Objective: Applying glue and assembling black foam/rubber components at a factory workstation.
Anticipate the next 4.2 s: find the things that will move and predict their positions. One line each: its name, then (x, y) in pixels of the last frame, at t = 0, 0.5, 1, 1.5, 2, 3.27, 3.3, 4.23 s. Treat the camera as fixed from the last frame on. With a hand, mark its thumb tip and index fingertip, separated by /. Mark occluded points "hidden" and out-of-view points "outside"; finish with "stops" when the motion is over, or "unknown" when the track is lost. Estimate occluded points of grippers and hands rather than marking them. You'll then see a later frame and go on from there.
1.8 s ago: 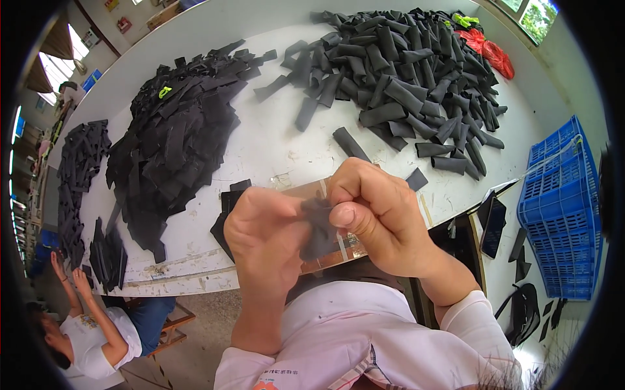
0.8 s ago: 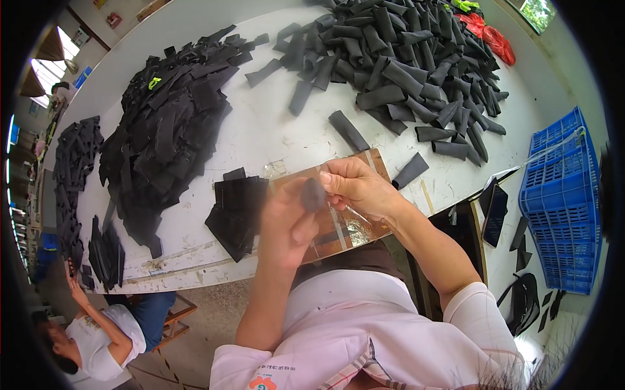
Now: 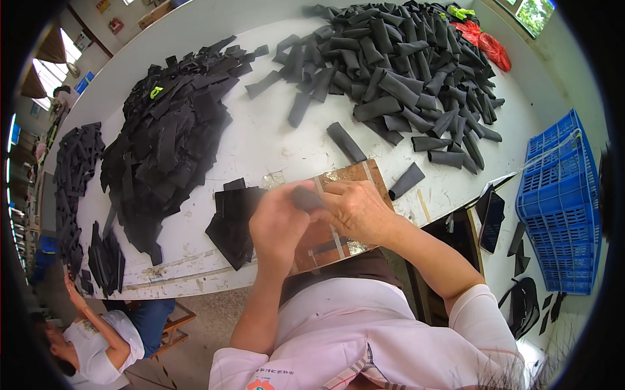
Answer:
black fabric sleeve: (308, 199) (320, 201) (319, 202) (304, 202) (293, 203) hidden hidden hidden
left hand: (306, 204)/(305, 201) (331, 204)/(325, 198) (304, 199)/(308, 185) (278, 193)/(281, 178) (253, 218)/(254, 211) outside outside outside
right hand: (315, 217)/(324, 207) (320, 217)/(318, 206) (318, 216)/(320, 196) (311, 220)/(330, 213) (312, 216)/(329, 205) (370, 182)/(372, 179) stops

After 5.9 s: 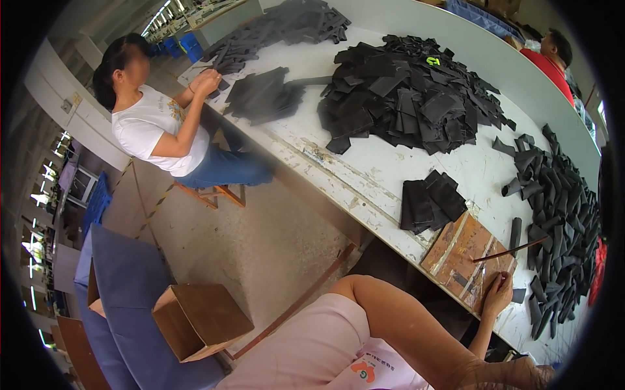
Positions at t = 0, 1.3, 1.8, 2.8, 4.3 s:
black fabric sleeve: (416, 204) (434, 212) (461, 272) (450, 271) (456, 269)
right hand: (501, 275)/(503, 274) (495, 287)/(497, 285) (445, 284)/(454, 281) (439, 288)/(445, 279) (447, 274)/(451, 272)

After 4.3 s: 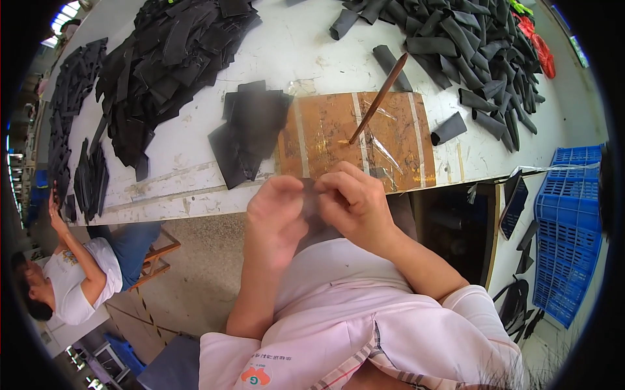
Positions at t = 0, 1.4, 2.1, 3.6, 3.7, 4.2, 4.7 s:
black fabric sleeve: (311, 200) (348, 194) (371, 240) (334, 85) (355, 99) (376, 100) (353, 93)
left hand: (302, 204)/(296, 188) (340, 179)/(339, 174) (362, 223)/(383, 172) (330, 92)/(337, 87) (334, 99)/(342, 97) (386, 110)/(377, 106) (317, 62)/(333, 59)
right hand: (319, 199)/(322, 192) (345, 186)/(355, 177) (380, 179)/(384, 186) (362, 132)/(377, 106) (358, 136)/(370, 121) (359, 133)/(366, 128) (357, 128)/(379, 125)

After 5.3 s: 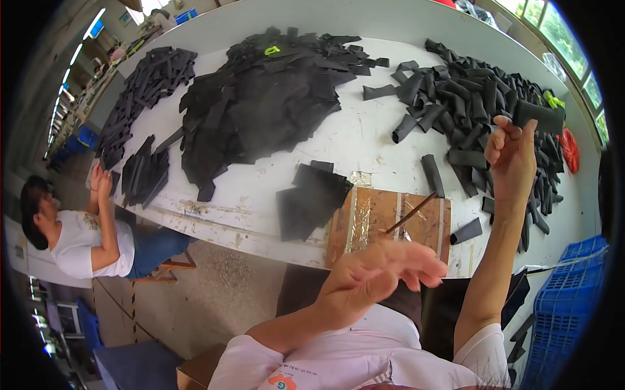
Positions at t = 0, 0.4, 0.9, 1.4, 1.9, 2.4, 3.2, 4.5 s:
black fabric sleeve: (292, 214) (292, 214) (292, 214) (292, 214) (292, 214) (292, 214) (292, 214) (271, 207)
left hand: (391, 272)/(426, 260) (286, 365)/outside (341, 282)/(409, 355) (284, 262)/(322, 274) (230, 214)/(230, 213) (221, 217)/(222, 217) (221, 216)/(221, 219) (267, 215)/(268, 217)
right hand: (522, 128)/(490, 136) (433, 185)/(427, 198) (421, 198)/(423, 202) (426, 196)/(427, 205) (430, 199)/(431, 209) (429, 199)/(429, 208) (428, 199)/(427, 207) (425, 193)/(425, 203)

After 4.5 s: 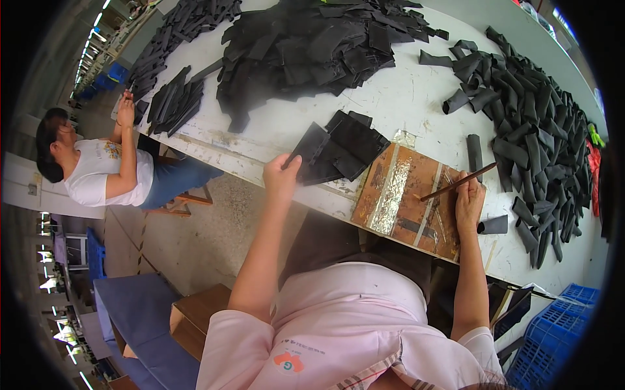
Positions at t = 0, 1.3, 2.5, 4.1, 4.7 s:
black fabric sleeve: (307, 149) (402, 232) (389, 228) (374, 210) (380, 225)
left hand: (300, 158)/(300, 160) (364, 241)/(372, 234) (365, 237)/(367, 235) (368, 225)/(371, 217) (375, 230)/(376, 218)
right hand: (464, 174)/(461, 184) (404, 226)/(401, 223) (391, 226)/(390, 222) (383, 230)/(381, 222) (391, 225)/(390, 220)

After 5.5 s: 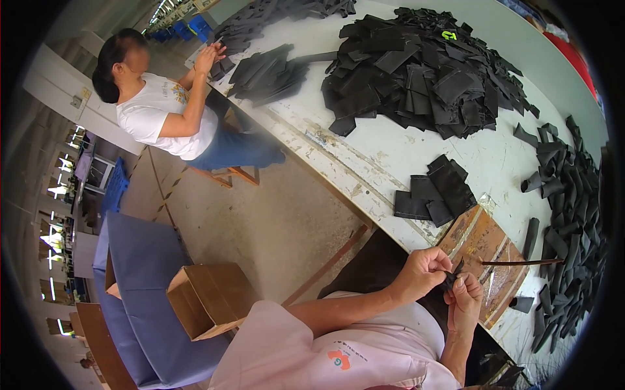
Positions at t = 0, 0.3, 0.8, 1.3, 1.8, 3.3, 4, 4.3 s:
black fabric sleeve: (452, 278) (454, 300) (455, 286) (458, 294) (545, 265) (533, 262) stops
left hand: (444, 273)/(448, 267) (448, 301)/(466, 287) (451, 285)/(460, 276) (457, 283)/(457, 274) (547, 237)/(558, 236) (518, 246)/(521, 243) (520, 256)/(520, 256) (519, 250)/(521, 250)
right hand: (461, 277)/(457, 285) (469, 294)/(461, 293) (462, 286)/(464, 288) (470, 292)/(467, 295) (560, 260)/(547, 271) (528, 265)/(523, 257) (528, 272)/(521, 263) (527, 266)/(522, 261)

